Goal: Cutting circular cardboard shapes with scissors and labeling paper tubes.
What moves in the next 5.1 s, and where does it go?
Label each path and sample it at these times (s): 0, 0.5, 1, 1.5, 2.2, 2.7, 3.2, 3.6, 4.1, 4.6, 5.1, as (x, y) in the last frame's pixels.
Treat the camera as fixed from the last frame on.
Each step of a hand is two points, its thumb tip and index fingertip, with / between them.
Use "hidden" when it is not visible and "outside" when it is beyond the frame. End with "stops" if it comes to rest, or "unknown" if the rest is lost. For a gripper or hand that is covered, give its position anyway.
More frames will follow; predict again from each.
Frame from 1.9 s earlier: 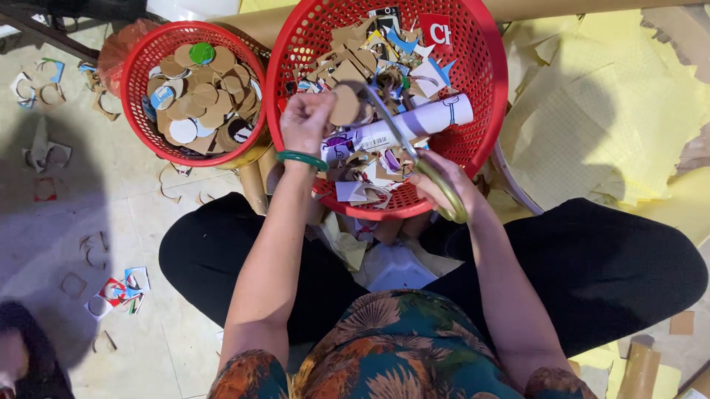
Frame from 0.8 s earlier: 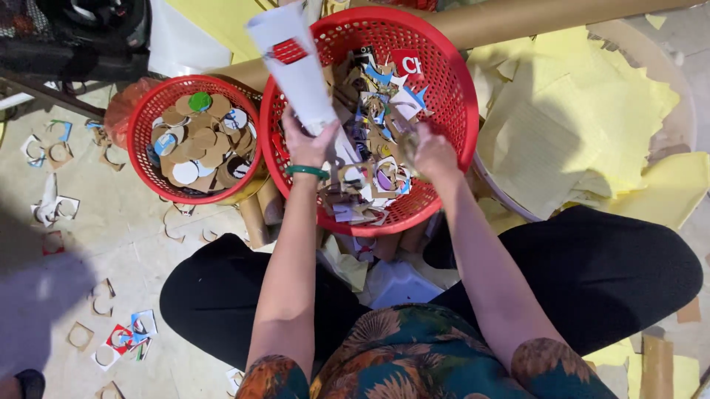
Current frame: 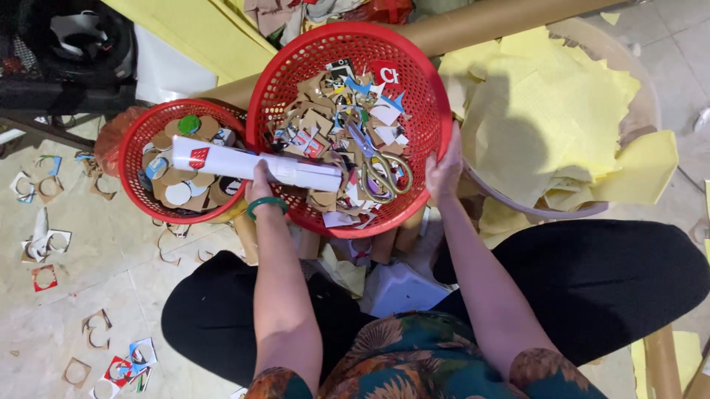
large red basket of cardboard scraps: (349, 130) (495, 58) (563, 73) (520, 116) stops
rolled white cartoon poster: (257, 165) (354, 57) (326, 85) (331, 110) (321, 201) (306, 187) (298, 177) (330, 162) (292, 187) (298, 197) (298, 197)
printed shipping label: (286, 172) (373, 77) (347, 103) (345, 135) hidden hidden hidden hidden (325, 188) (310, 182) (310, 180)
short brown cardboard tube: hidden (401, 142) (401, 142) (401, 142) (387, 160) (330, 211) stops
left hand: (261, 162)/(259, 173) (339, 55)/(338, 47) (317, 82)/(328, 76) (330, 112)/(334, 109) (310, 196)/(326, 194) (310, 186)/(316, 185) (305, 184)/(312, 179) (329, 195)/(320, 172) (326, 220)/(282, 196) (320, 181)/(312, 174) (318, 179)/(296, 175)
right hand: (435, 152)/(459, 122) (524, 146)/(569, 138) (488, 152)/(521, 163) (450, 142)/(478, 129) (388, 176)/(393, 150) (331, 196)/(337, 183) (331, 214)/(334, 207) (329, 189)/(330, 178) (334, 189)/(336, 187) (342, 185)/(339, 185) (342, 181)/(341, 184)

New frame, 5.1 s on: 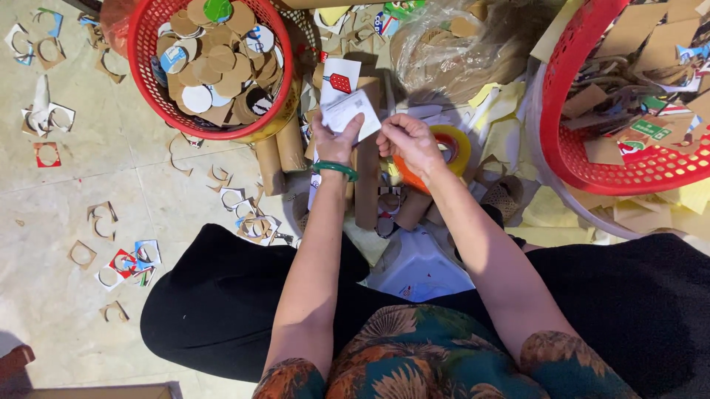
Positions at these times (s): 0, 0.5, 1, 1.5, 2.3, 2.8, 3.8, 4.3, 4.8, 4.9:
small red basket of cardboard circles: (211, 59) (211, 59) (211, 59) (211, 59) (211, 59) (211, 59) (226, 67) (227, 62) (155, 64) (161, 66)
printed shipping label: (351, 116) (381, 137) (383, 137) (410, 99) (384, 152) (393, 140) hidden hidden hidden hidden
short brown cardboard tube: (367, 161) (367, 161) (367, 161) (367, 161) (368, 122) (380, 112) (359, 117) (326, 154) stops
left hand: (359, 117)/(334, 106) (381, 128)/(381, 124) (379, 129)/(381, 128) (320, 121)/(322, 122) (393, 186)/(377, 163) (390, 174)/(362, 147) (285, 105)/(317, 92) (288, 94)/(306, 84) (234, 99)/(250, 94) (238, 106)/(253, 101)
right hand: (385, 126)/(383, 128) (388, 127)/(390, 128) (388, 129)/(392, 126) (442, 95)/(445, 89) (403, 137)/(400, 135) (403, 138)/(409, 120) (383, 103)/(393, 86) (296, 45)/(297, 42) (305, 81)/(303, 74) (307, 96)/(306, 90)

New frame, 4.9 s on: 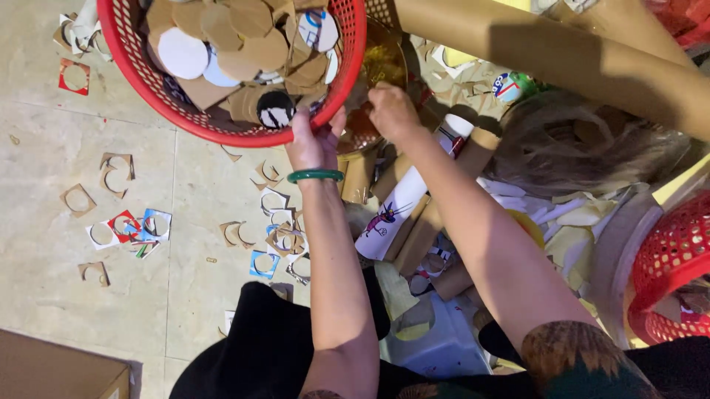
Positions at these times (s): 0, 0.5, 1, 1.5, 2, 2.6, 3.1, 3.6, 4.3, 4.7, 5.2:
small red basket of cardboard circles: (231, 44) (239, 49) (242, 56) (245, 62) (258, 78) (285, 58) stops
rolled white cartoon poster: (404, 197) (404, 197) (404, 197) (404, 197) (404, 197) (404, 197) (404, 197) (409, 182) (510, 230) (576, 254) (610, 267)
small white card: hidden hidden (366, 122) (372, 127) (381, 130) (416, 163) (457, 166) (451, 172) (472, 184) (522, 175) (536, 138)
short brown cardboard tube: (433, 216) (433, 216) (433, 216) (433, 216) (433, 216) (433, 216) (477, 202) outside stops
left hand: (301, 107)/(317, 104) (306, 117)/(321, 112) (309, 121)/(326, 117) (312, 123)/(327, 120) (363, 135)/(365, 137) (408, 151)/(396, 148) (426, 197)/(410, 170) (400, 180)/(375, 146) (480, 190)/(472, 169) (524, 177)/(509, 155) (546, 142)/(523, 119)
right hand: (370, 106)/(371, 99) (344, 117)/(344, 107) (376, 122)/(378, 118) (385, 122)/(385, 119) (410, 131)/(406, 122) (434, 175)/(433, 174) (460, 182)/(460, 182) (464, 188)/(463, 187) (491, 198)/(496, 194) (542, 219)/(546, 213) (539, 250)/(551, 246)

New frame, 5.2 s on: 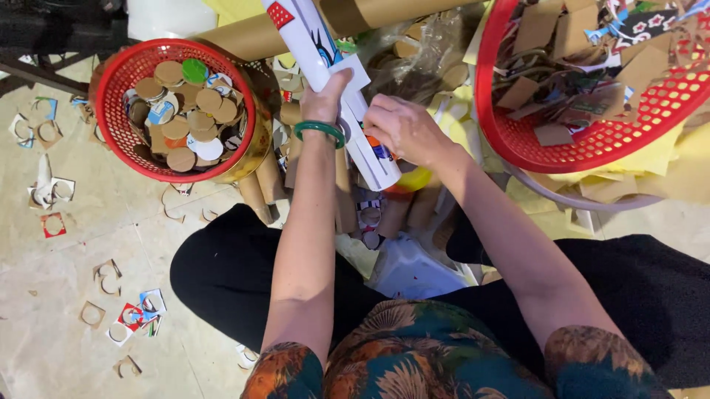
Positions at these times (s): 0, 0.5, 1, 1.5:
rolled white cartoon poster: (336, 94) (297, 57) (330, 66) (315, 49)
small white card: (348, 74) (265, 26) (329, 101) (280, 33)
left hand: (346, 70)/(339, 69) (257, 28)/(279, 23) (295, 55)/(327, 40) (277, 42)/(302, 27)
right hand: (367, 133)/(372, 127) (411, 155)/(419, 146) (360, 76)/(359, 65) (370, 69)/(368, 47)

